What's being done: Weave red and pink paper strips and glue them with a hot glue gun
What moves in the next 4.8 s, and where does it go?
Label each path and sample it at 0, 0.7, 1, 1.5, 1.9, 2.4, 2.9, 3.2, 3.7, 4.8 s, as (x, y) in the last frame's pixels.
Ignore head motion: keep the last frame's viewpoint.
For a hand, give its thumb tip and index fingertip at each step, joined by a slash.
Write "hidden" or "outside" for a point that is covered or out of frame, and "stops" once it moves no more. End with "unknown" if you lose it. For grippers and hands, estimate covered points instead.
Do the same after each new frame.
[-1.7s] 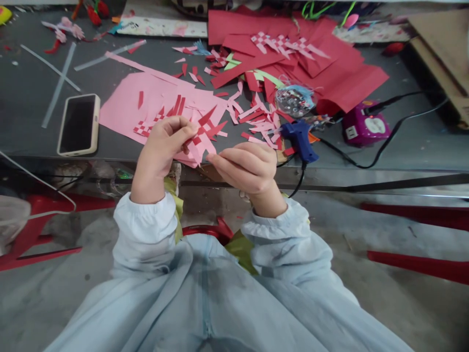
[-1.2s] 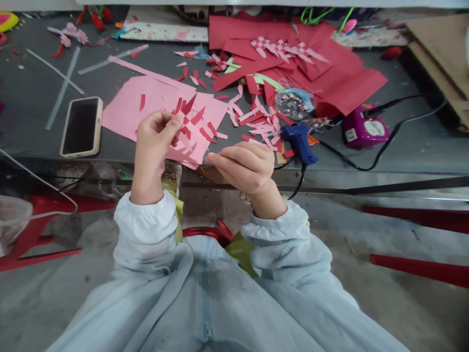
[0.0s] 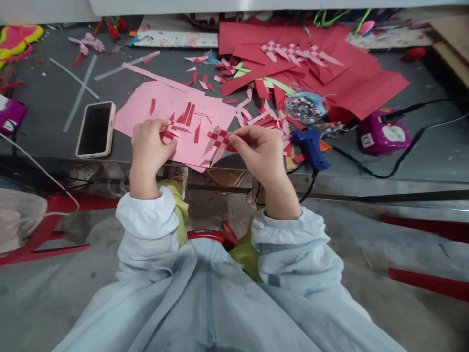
small red and pink woven paper piece: (219, 139) (232, 133) (239, 128) (252, 112) (227, 126) (233, 107) stops
larger red and pink woven paper piece: (173, 129) (170, 124) (162, 109) (161, 109) (162, 111) (162, 114) (171, 122) (176, 125) (194, 134) (205, 143)
left hand: (172, 143)/(171, 128) (167, 125)/(167, 125) (159, 108)/(156, 117) (155, 112)/(155, 110) (158, 112)/(158, 116) (157, 113)/(155, 116) (166, 117)/(162, 124) (172, 122)/(165, 126) (183, 135)/(192, 129) (187, 139)/(202, 138)
right hand: (228, 135)/(229, 143) (239, 131)/(239, 139) (243, 127)/(243, 137) (256, 118)/(255, 112) (234, 131)/(233, 114) (207, 152)/(206, 151) (217, 140)/(217, 138) (222, 130)/(218, 133) (247, 118)/(239, 127) (312, 145)/(321, 142)

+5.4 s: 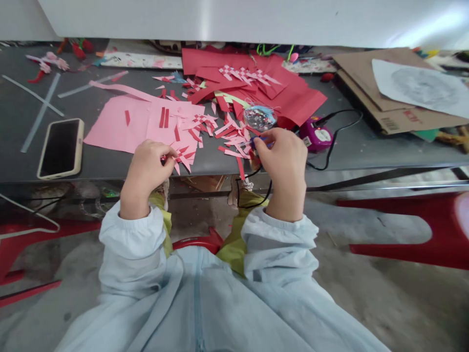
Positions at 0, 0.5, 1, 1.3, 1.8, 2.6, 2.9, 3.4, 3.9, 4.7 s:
larger red and pink woven paper piece: (181, 155) (182, 152) (182, 150) (183, 150) (183, 150) (171, 146) stops
short red paper strip: (241, 167) (241, 167) (241, 167) (241, 166) (238, 166) (210, 156) (201, 164) (196, 160) (197, 162) (198, 154)
left hand: (171, 160)/(179, 161) (170, 163)/(182, 161) (169, 153)/(181, 154) (168, 152)/(181, 155) (165, 154)/(179, 154) (177, 143)/(182, 156) (201, 155)/(196, 173) (195, 165)/(196, 168) (197, 165)/(199, 169) (200, 166)/(201, 157)
right hand: (258, 141)/(258, 139) (252, 144)/(249, 145) (251, 154)/(244, 152) (244, 171)/(250, 173) (254, 171)/(247, 170) (225, 150)/(216, 155) (212, 162)/(205, 164) (205, 163)/(199, 159) (205, 162)/(202, 165) (210, 154)/(207, 156)

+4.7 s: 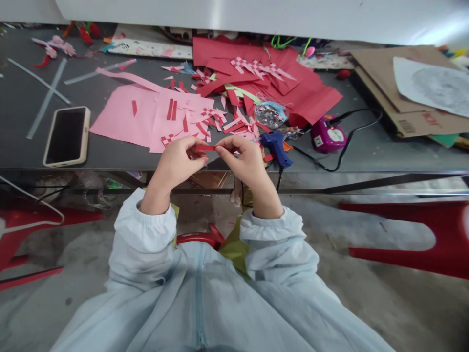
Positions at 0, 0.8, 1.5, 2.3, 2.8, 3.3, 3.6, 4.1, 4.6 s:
short red paper strip: (206, 148) (208, 152) (234, 142) hidden hidden (270, 155) stops
blue hot glue gun: (275, 146) (275, 146) (275, 146) (275, 141) (278, 140) (296, 131) (317, 115) (246, 126) (236, 128)
left hand: (207, 161)/(209, 151) (205, 155)/(204, 156) (196, 144)/(196, 146) (192, 143)/(195, 130) (200, 142)/(205, 133) (190, 135)/(192, 125) (177, 133)/(179, 127) (174, 146)/(176, 138) (179, 150)/(183, 148)
right hand: (217, 149)/(214, 150) (211, 154)/(210, 156) (232, 138)/(230, 142) (279, 150)/(289, 150) (265, 148)/(281, 147) (285, 144)/(291, 140) (304, 131)/(293, 141) (259, 136)/(244, 154) (250, 139)/(237, 155)

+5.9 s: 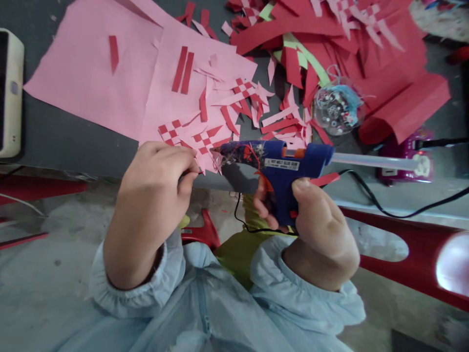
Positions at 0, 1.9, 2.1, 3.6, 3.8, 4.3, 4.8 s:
blue hot glue gun: (282, 168) hidden (350, 154) (301, 157) stops
left hand: (187, 173)/(196, 179) (187, 173)/(196, 179) (189, 171)/(194, 178) (190, 166)/(203, 162) (187, 169)/(205, 161) (190, 172)/(209, 156) (191, 171)/(208, 154)

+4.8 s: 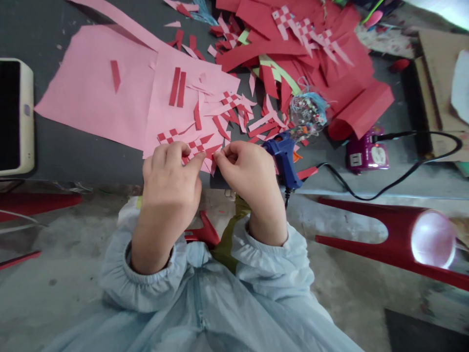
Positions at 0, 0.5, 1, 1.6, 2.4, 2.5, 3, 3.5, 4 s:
left hand: (192, 174)/(205, 158) (190, 174)/(205, 158) (187, 174)/(207, 160) (190, 175)/(204, 156) (192, 173)/(202, 153) (191, 170)/(201, 150) (191, 175)/(205, 155) (191, 178)/(205, 155) (161, 160)/(169, 134)
right hand: (217, 154)/(224, 166) (218, 154)/(224, 166) (218, 154)/(224, 166) (218, 154)/(224, 166) (217, 154)/(222, 166) (218, 154)/(222, 165) (217, 150)/(224, 165) (226, 163)/(213, 159) (232, 158)/(217, 151)

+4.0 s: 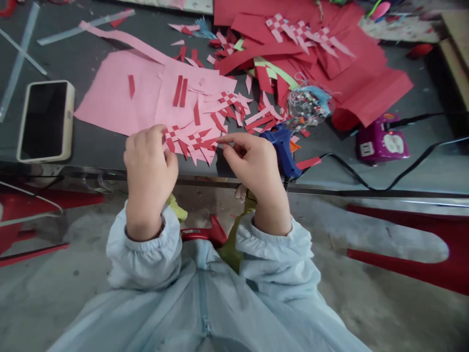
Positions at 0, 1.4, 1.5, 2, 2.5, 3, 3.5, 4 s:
larger red and pink woven paper piece: (187, 141) (183, 140) (183, 139) (181, 129) (186, 133) (190, 135) stops
left hand: (164, 151)/(171, 129) (164, 136)/(174, 131) (168, 133)/(174, 127) (172, 120)/(159, 115) (178, 122)/(164, 120) (175, 125)/(167, 122) (175, 131)/(164, 129) (179, 134)/(167, 132)
right hand: (227, 149)/(215, 144) (202, 159)/(202, 145) (204, 160)/(201, 144) (206, 160)/(204, 148) (205, 150)/(208, 153) (207, 149)/(211, 152) (210, 149)/(213, 150) (209, 148)/(216, 151)

